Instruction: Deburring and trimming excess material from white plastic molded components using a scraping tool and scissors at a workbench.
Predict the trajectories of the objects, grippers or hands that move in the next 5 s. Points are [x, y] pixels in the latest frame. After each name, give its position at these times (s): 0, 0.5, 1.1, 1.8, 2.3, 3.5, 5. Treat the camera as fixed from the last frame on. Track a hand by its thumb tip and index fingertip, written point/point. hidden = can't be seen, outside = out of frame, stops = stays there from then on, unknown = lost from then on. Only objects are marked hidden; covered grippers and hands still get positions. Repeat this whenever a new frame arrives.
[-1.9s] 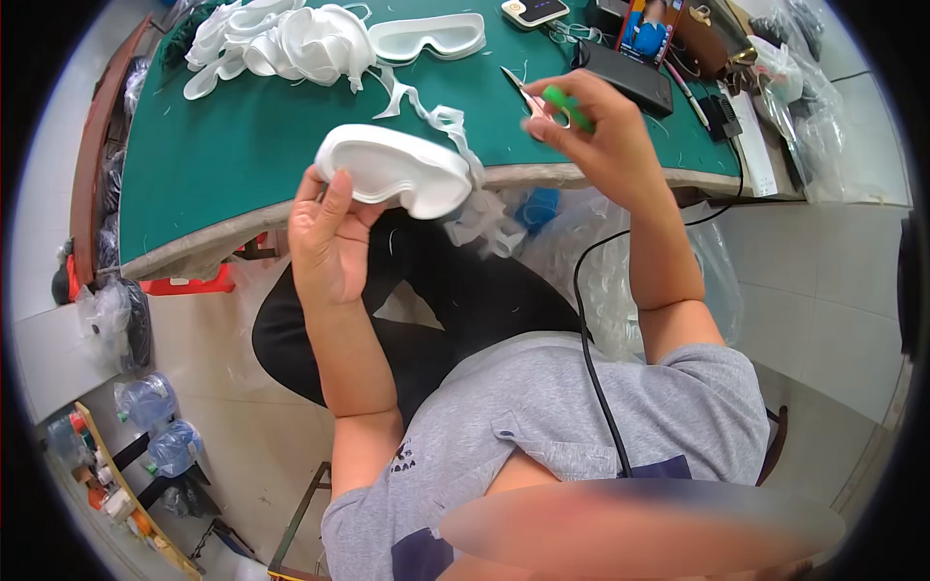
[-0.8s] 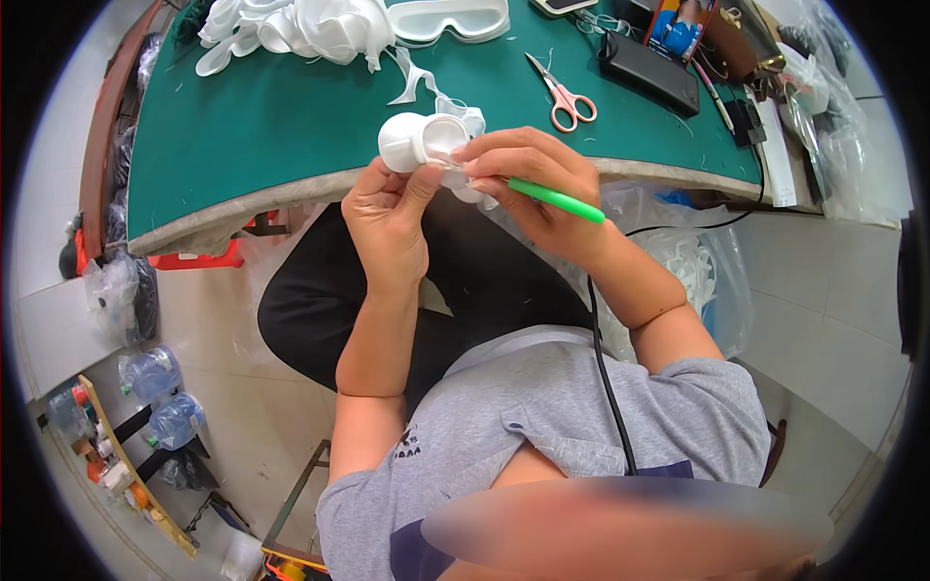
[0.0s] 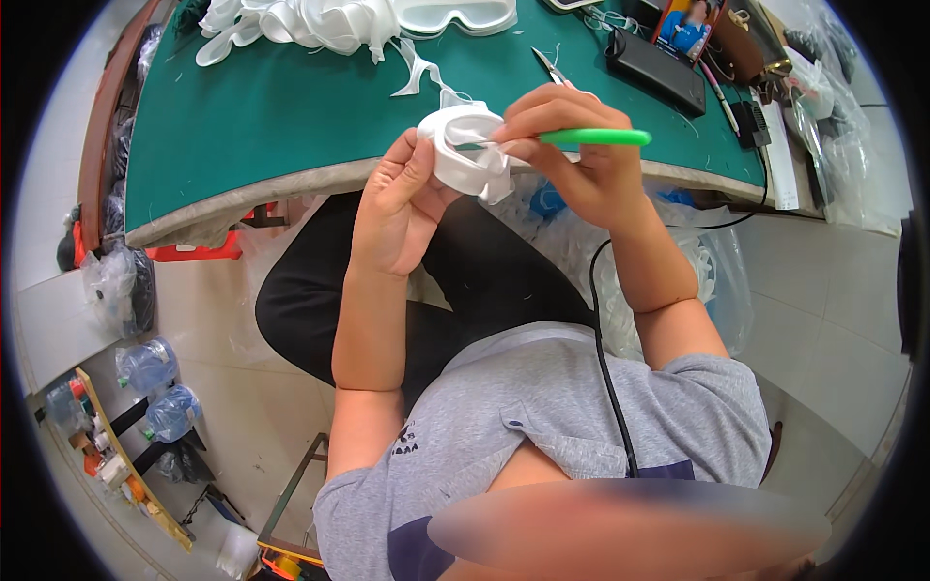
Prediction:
green-handled scraping tool: [574, 138] [501, 181] [548, 184] [540, 176] [519, 208] [573, 240] [634, 149]
white plastic goggle frame: [465, 150] [455, 216] [461, 203] [458, 156] [468, 183] [471, 143] [484, 199]
left hand: [416, 138]/[449, 122] [421, 157]/[457, 136] [425, 164]/[443, 163] [405, 141]/[458, 119] [430, 146]/[465, 144] [461, 179]/[467, 139] [461, 171]/[493, 185]
right hand: [517, 133]/[503, 125] [472, 167]/[451, 144] [501, 155]/[475, 131] [497, 157]/[479, 135] [486, 188]/[475, 173] [515, 201]/[520, 187] [572, 105]/[560, 104]

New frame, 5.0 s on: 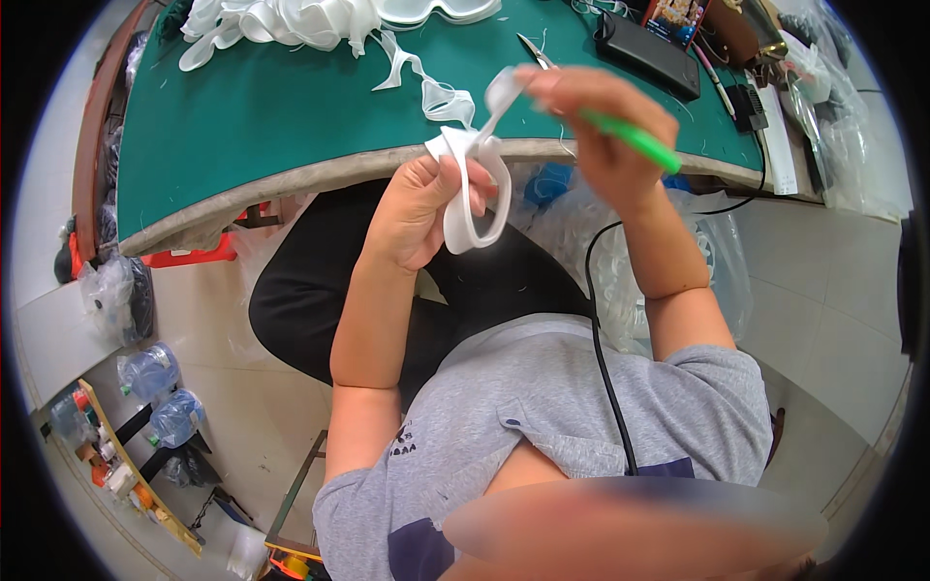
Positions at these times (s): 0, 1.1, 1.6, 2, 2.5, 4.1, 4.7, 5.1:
green-handled scraping tool: [625, 135] [503, 144] [504, 151] [539, 115] [525, 212] [519, 153] [566, 253] [667, 210]
white plastic goggle frame: [471, 192] [448, 153] [465, 172] [464, 156] [488, 212] [416, 149] [385, 165] [389, 147]
translucent white plastic offcut: hidden hidden hidden hidden hidden [463, 179] [465, 231] [581, 204]
left hand: [445, 165]/[480, 177] [423, 135]/[470, 144] [419, 140]/[480, 153] [422, 145]/[464, 136] [401, 126]/[504, 156] [446, 150]/[450, 136] [326, 130]/[345, 115] [335, 127]/[359, 113]
right hand: [558, 91]/[545, 90] [473, 136]/[465, 111] [473, 139]/[463, 117] [499, 91]/[504, 83] [485, 204]/[482, 188] [482, 154]/[485, 138] [520, 271]/[526, 253] [610, 252]/[621, 226]

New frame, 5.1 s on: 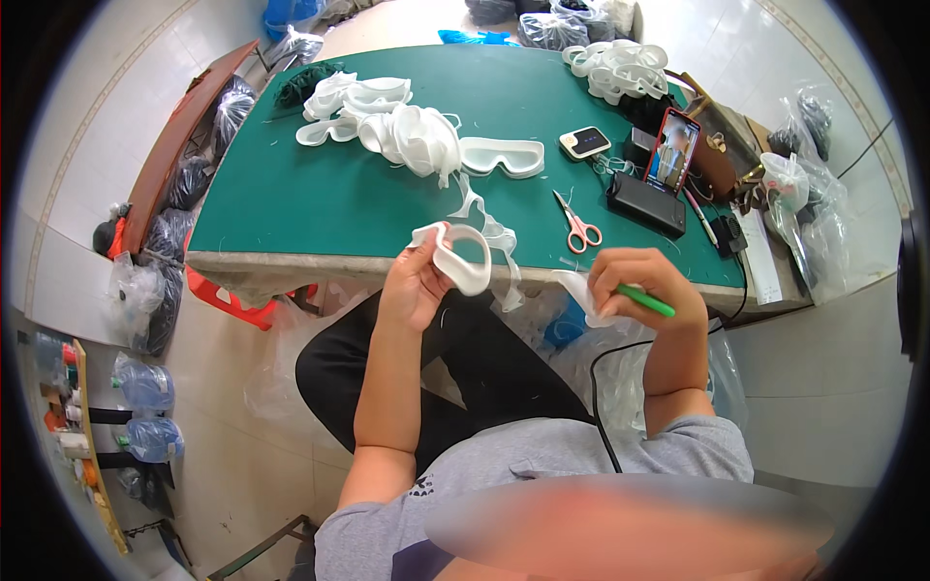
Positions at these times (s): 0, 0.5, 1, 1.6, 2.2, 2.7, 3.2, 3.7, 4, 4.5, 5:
green-handled scraping tool: [636, 296] [579, 261] [651, 283] [727, 375] [586, 240] [551, 251] [642, 261] [630, 267] [590, 235] [601, 264] [557, 273]
white plastic goggle frame: [456, 256] [477, 275] [583, 256] hidden hidden hidden hidden hidden hidden hidden hidden
white plastic goggle frame: [500, 155] [500, 155] [500, 155] [508, 149] [502, 244] [499, 255] [474, 237] [471, 226] [489, 232] [472, 224] [480, 231]
left hand: [423, 230]/[440, 226] [441, 231]/[461, 234] [507, 275]/[504, 261] [537, 151]/[521, 145] [467, 217]/[476, 213] [469, 226]/[493, 228] [441, 211]/[466, 211] [420, 216]/[447, 197] [431, 220]/[461, 202] [439, 224]/[454, 207] [464, 241]/[469, 226]
right hand: [599, 325]/[607, 311] [548, 261]/[547, 263] [615, 272]/[637, 276] [717, 374]/[727, 374] [547, 232]/[544, 207] [511, 245]/[529, 237] [615, 231]/[618, 227] [596, 250]/[598, 243] [557, 215]/[559, 209] [564, 255]/[557, 218] [504, 270]/[507, 254]

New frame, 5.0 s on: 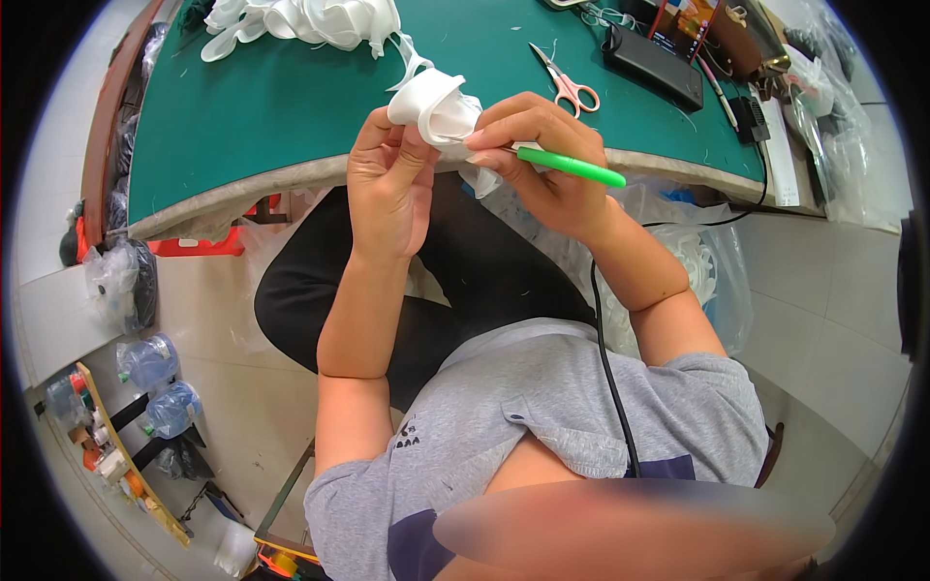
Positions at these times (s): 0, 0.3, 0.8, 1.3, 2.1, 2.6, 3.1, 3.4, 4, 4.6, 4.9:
green-handled scraping tool: [555, 163] [527, 182] [688, 75] [617, 90] [546, 153] [533, 172] [647, 127] [584, 166] [562, 195] [573, 99] [585, 140]
pink-handled scissors: [567, 84] [567, 84] [567, 84] [567, 84] [567, 84] [567, 84] [567, 84] [567, 84] [567, 84] [563, 83] [557, 106]
white plastic goggle frame: [434, 110] [447, 118] [557, 96] [501, 173] [506, 137] [499, 151] [518, 131] [525, 166] [490, 159] [464, 143] [437, 151]
translucent white plastic offcut: hidden hidden hidden hidden hidden hidden [568, 78] [550, 87] [520, 103] [490, 120] hidden
left hand: [414, 127]/[418, 105] [426, 125]/[426, 107] [448, 144]/[507, 169] [439, 122]/[477, 152] [486, 167]/[516, 181] [455, 124]/[484, 115] [423, 122]/[517, 140] [466, 130]/[512, 155] [472, 137]/[491, 120] [453, 133]/[460, 111] [442, 138]/[449, 120]
right hand: [476, 162]/[478, 138] [486, 142]/[488, 130] [644, 53]/[623, 40] [599, 100]/[576, 96] [511, 137]/[521, 99] [509, 136]/[511, 122] [600, 77]/[594, 72] [535, 134]/[542, 129] [533, 153]/[532, 138] [578, 96]/[584, 77] [561, 130]/[563, 103]

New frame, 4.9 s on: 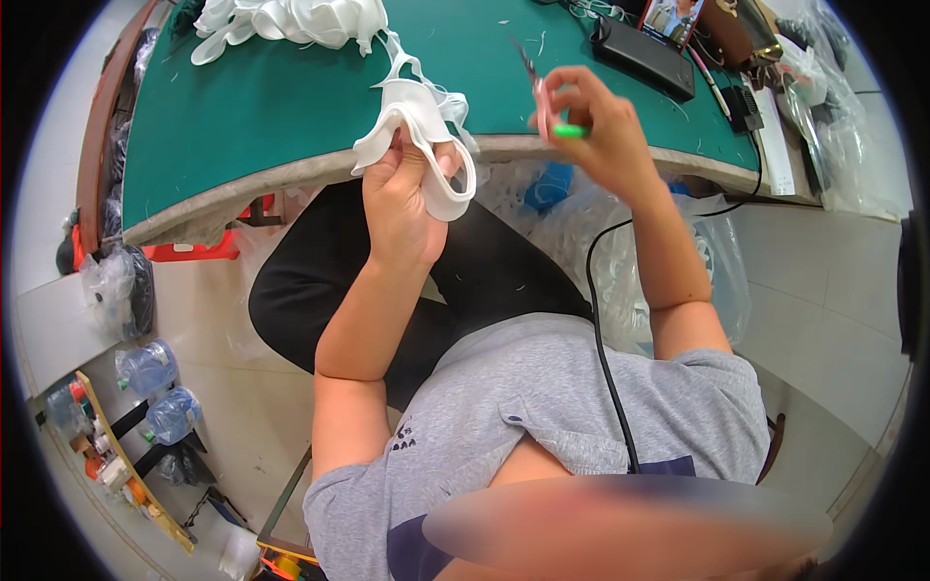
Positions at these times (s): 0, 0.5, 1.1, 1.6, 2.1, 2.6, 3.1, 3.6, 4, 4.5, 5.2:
green-handled scraping tool: [571, 131] [526, 220] [519, 218] [542, 211] [560, 81] [677, 106] [615, 79] [647, 127] [745, 247] [596, 64] [577, 35]
pink-handled scissors: [541, 97] [480, 200] [474, 192] [500, 203] [516, 77] [643, 110] [601, 88] [594, 92] stops
white plastic goggle frame: [416, 145] [397, 142] [404, 141] [400, 140] [451, 150] [488, 165] [486, 152] [604, 180] [713, 271] hidden hidden
sheet of white molded goggle frames: [317, 19] [317, 19] [317, 19] [317, 19] [317, 19] [317, 19] [317, 19] [317, 19] [314, 0] [368, 27] [385, 18]
translucent white plastic offcut: hidden hidden hidden hidden [450, 102] [651, 170] hidden hidden hidden hidden hidden
left hand: [423, 133]/[430, 114] [399, 136]/[408, 115] [408, 136]/[421, 118] [405, 128]/[417, 115] [472, 145]/[483, 130] [508, 185]/[513, 165] [440, 162]/[489, 119] [532, 177]/[541, 163] [319, 9]/[287, 23] [297, 12]/[291, 5] [272, 74]/[289, 47]
right hand: [546, 121]/[547, 94] [496, 227]/[498, 196] [489, 219]/[489, 189] [515, 213]/[515, 180] [506, 85]/[529, 54] [628, 128]/[634, 104] [604, 92]/[601, 71] [626, 156]/[613, 145] [730, 256]/[732, 255] [581, 73]/[566, 75] outside

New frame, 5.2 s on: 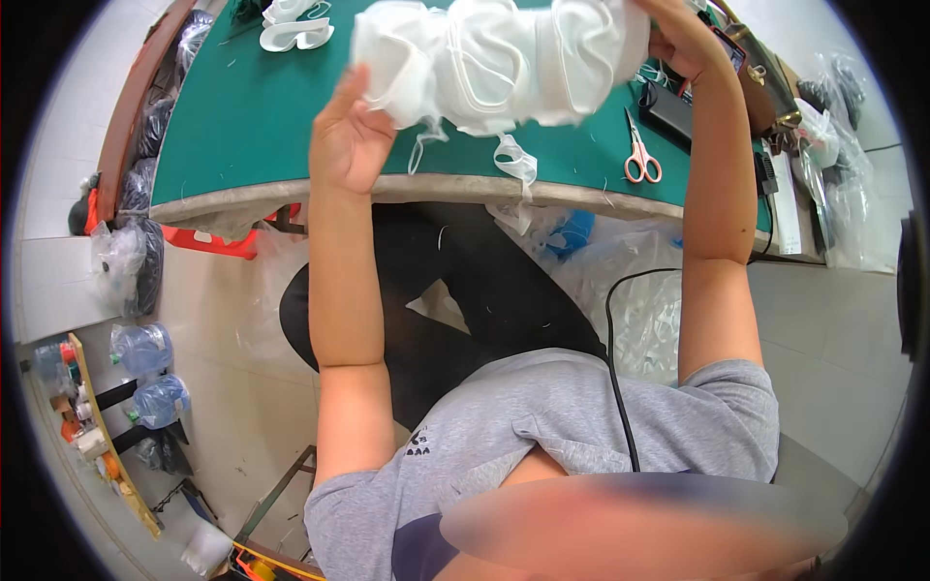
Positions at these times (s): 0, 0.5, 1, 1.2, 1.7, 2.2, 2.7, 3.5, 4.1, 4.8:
green-handled scraping tool: [640, 105] [631, 83] [606, 149] [788, 179] [626, 203] [553, 181] [510, 180] [507, 183] [585, 145] [601, 194]
sheet of white molded goggle frames: [494, 61] [511, 103] [509, 108] [511, 112] [516, 119] [507, 134] [517, 134] [524, 132] [510, 135] [527, 137]
left hand: [362, 83]/[377, 61] [428, 96]/[448, 93] [410, 103]/[424, 96] [411, 102]/[425, 94] [405, 103]/[439, 97] [407, 124]/[458, 106] [408, 121]/[458, 108] [410, 123]/[464, 111] [406, 121]/[458, 105] [444, 137]/[444, 111]
right hand: outside/[616, 5] [629, 55]/[601, 94] [582, 160]/[599, 158] [775, 195]/[761, 173] [607, 216]/[613, 204] [537, 183]/[529, 174] [512, 193]/[510, 177] [525, 187]/[519, 171] [579, 166]/[576, 144] [582, 211]/[589, 190]

